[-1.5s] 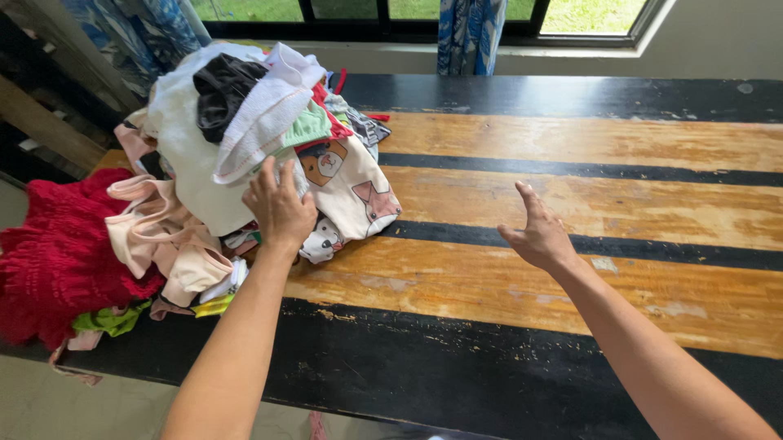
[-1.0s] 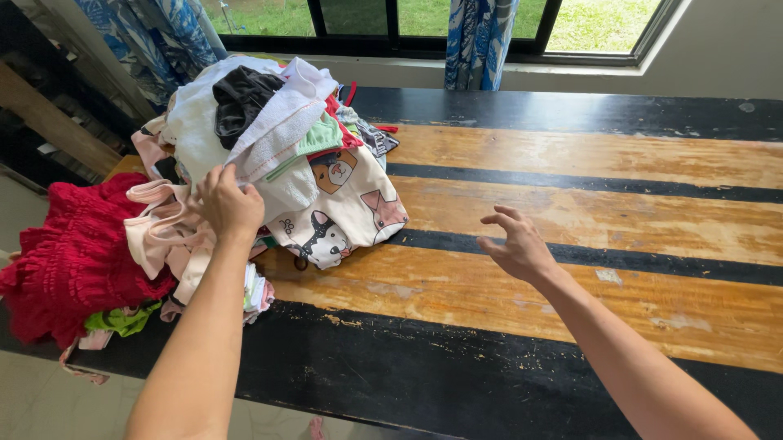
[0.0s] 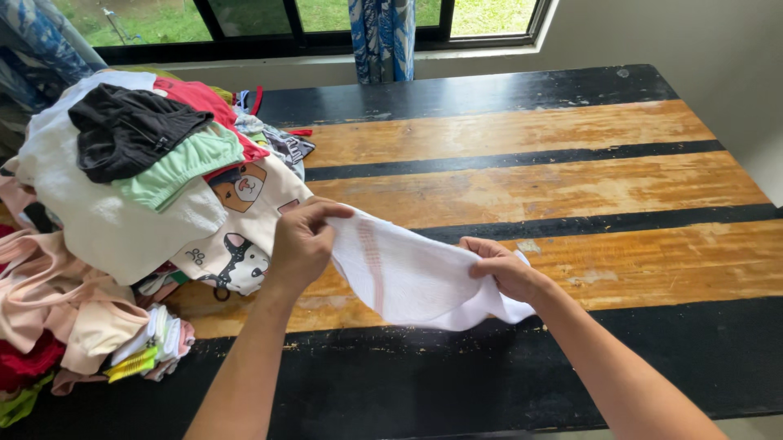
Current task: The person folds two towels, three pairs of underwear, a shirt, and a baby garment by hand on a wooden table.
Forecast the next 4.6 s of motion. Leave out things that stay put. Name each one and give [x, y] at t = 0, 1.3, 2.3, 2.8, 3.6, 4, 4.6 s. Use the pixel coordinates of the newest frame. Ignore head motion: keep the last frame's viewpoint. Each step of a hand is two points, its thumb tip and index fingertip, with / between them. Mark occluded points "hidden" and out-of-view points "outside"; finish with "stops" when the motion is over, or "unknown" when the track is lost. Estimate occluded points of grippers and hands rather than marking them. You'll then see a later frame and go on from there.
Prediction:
small white towel with pink stripe: [418, 276] [447, 286] [457, 289] stops
left hand: [329, 227]/[353, 214] [313, 313]/[326, 301] [376, 251]/[361, 227] [379, 250]/[356, 225] [355, 296]/[327, 267] [349, 290]/[331, 270] [349, 299]/[344, 280]
right hand: [469, 274]/[466, 261] [565, 331]/[569, 328] [510, 266]/[529, 230] [510, 261]/[541, 228] [508, 298]/[524, 266] [453, 298]/[458, 267] [452, 298]/[455, 267]

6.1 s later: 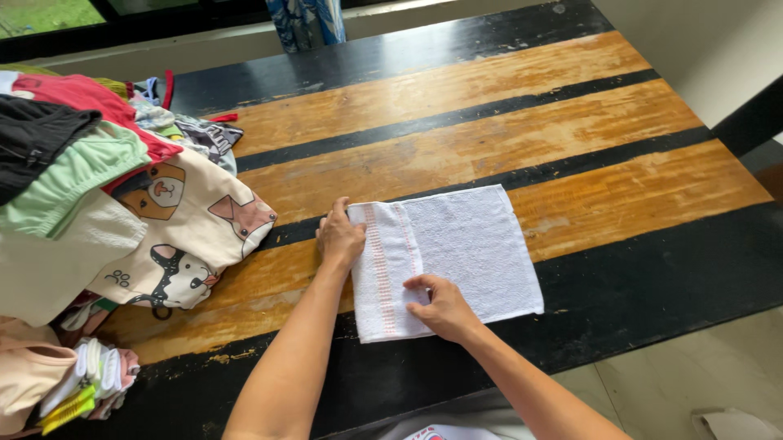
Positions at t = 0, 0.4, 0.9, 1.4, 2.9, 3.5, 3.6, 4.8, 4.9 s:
small white towel with pink stripe: [443, 260] [426, 283] [419, 284] [417, 285] [420, 288] [399, 296] [399, 297] [432, 286] [426, 275]
left hand: [364, 226]/[344, 197] [331, 239]/[320, 212] [368, 230]/[365, 224] [342, 228]/[330, 208] [384, 221]/[381, 208] [320, 242]/[311, 235] [325, 233]/[315, 214] [424, 222]/[425, 208] [389, 215]/[396, 196]
right hand: [408, 305]/[406, 286] [392, 346]/[389, 325] [397, 351]/[392, 335] [409, 346]/[407, 320] [416, 349]/[423, 322] [329, 393]/[326, 389] [337, 393]/[341, 387] [479, 320]/[486, 307] [485, 295]/[488, 270]

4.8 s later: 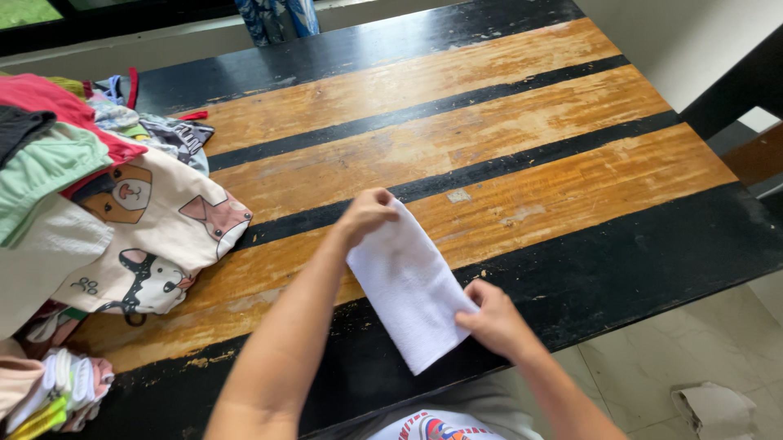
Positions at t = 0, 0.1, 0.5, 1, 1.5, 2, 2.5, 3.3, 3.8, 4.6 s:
small white towel with pink stripe: [409, 281] [402, 270] [356, 251] [364, 274] [364, 275] [361, 276] [356, 278] [396, 263] [404, 268] [431, 259]
left hand: [399, 217]/[399, 203] [363, 212]/[369, 192] [272, 309]/[285, 292] [315, 292]/[294, 285] [303, 305]/[290, 284] [297, 304]/[299, 296] [307, 293]/[276, 279] [378, 276]/[369, 229] [382, 276]/[379, 246] [393, 273]/[387, 244]
right hand: [456, 311]/[464, 299] [461, 287]/[463, 262] [439, 266]/[435, 264] [367, 294]/[360, 270] [413, 304]/[400, 284] [436, 289]/[433, 282] [392, 295]/[387, 285] [429, 241]/[412, 242] [425, 270]/[435, 245] [449, 262]/[441, 233]

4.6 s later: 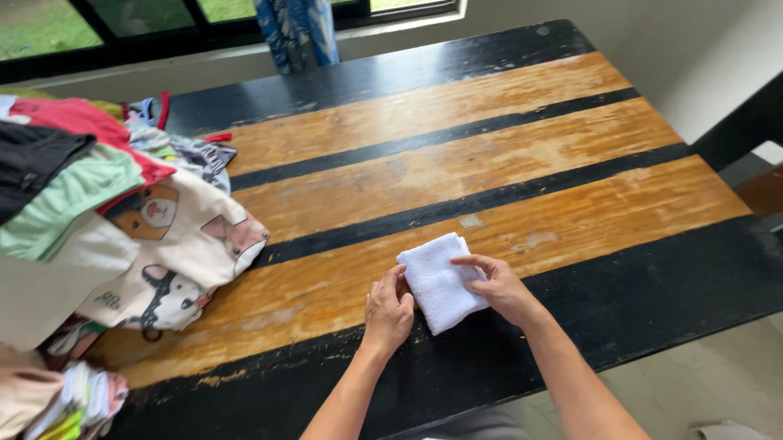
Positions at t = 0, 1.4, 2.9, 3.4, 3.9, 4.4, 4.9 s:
small white towel with pink stripe: [443, 281] [555, 106] stops
black underwear: [34, 164] [34, 164] [34, 164] [29, 145] [358, 316] [362, 314] [369, 325]
left hand: [406, 294]/[401, 266] [488, 278]/[488, 247] [67, 243]/[43, 210] [104, 182]/[72, 152] [307, 312]/[311, 286] [323, 343]/[306, 329] [350, 352]/[336, 328]
right hand: [462, 285]/[454, 255] [572, 155]/[598, 142] [341, 277]/[340, 275] [344, 274]/[347, 269] [386, 291]/[367, 273] [409, 315]/[415, 298] [411, 313]/[413, 298]

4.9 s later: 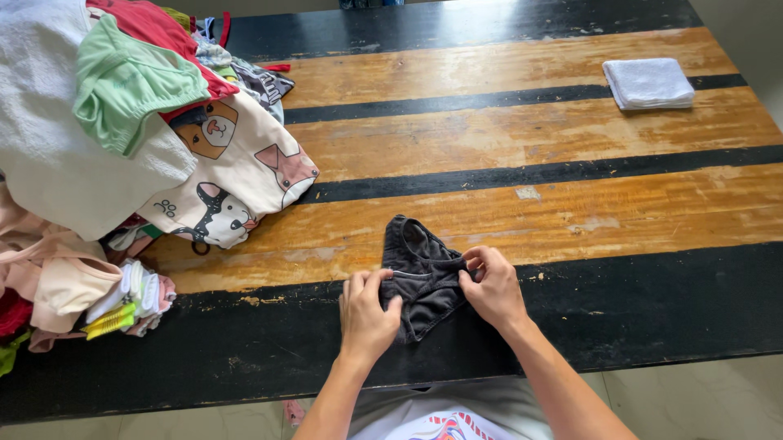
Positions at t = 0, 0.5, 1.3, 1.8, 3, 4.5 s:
black underwear: [420, 276] [423, 271] [415, 274] [414, 276] [429, 276] [440, 287]
left hand: [398, 297]/[389, 272] [425, 269]/[426, 266] [247, 311]/[233, 332] [377, 293]/[374, 269] [402, 276]/[387, 235] [422, 266]/[421, 249]
right hand: [462, 273]/[465, 258] [439, 280]/[442, 268] [437, 281]/[441, 270] [413, 278]/[414, 274] [459, 267]/[462, 261] [469, 269]/[489, 247]

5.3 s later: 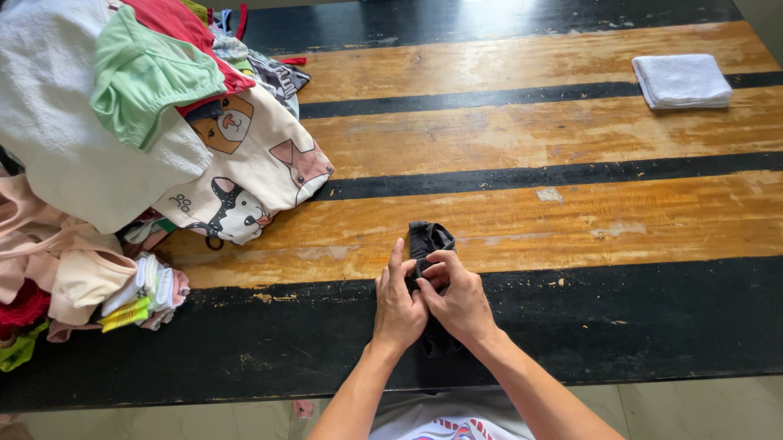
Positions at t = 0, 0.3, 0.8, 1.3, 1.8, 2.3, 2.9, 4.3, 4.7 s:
black underwear: [433, 284] [431, 286] [434, 287] [444, 304] [440, 308] [439, 281] stops
left hand: [416, 288]/[399, 239] [420, 280]/[403, 240] [431, 237]/[423, 225] [435, 293]/[439, 284] [430, 380]/[444, 328] [429, 289]/[425, 287] [423, 281]/[424, 268] [429, 274]/[423, 259] [427, 276]/[423, 262]
right hand: [422, 282]/[431, 258] [431, 296]/[427, 277] [429, 307]/[419, 278] [441, 306]/[460, 290] [465, 335]/[446, 309] [448, 297]/[448, 285] [439, 314]/[441, 285] [442, 279]/[447, 266] [442, 276]/[448, 265]

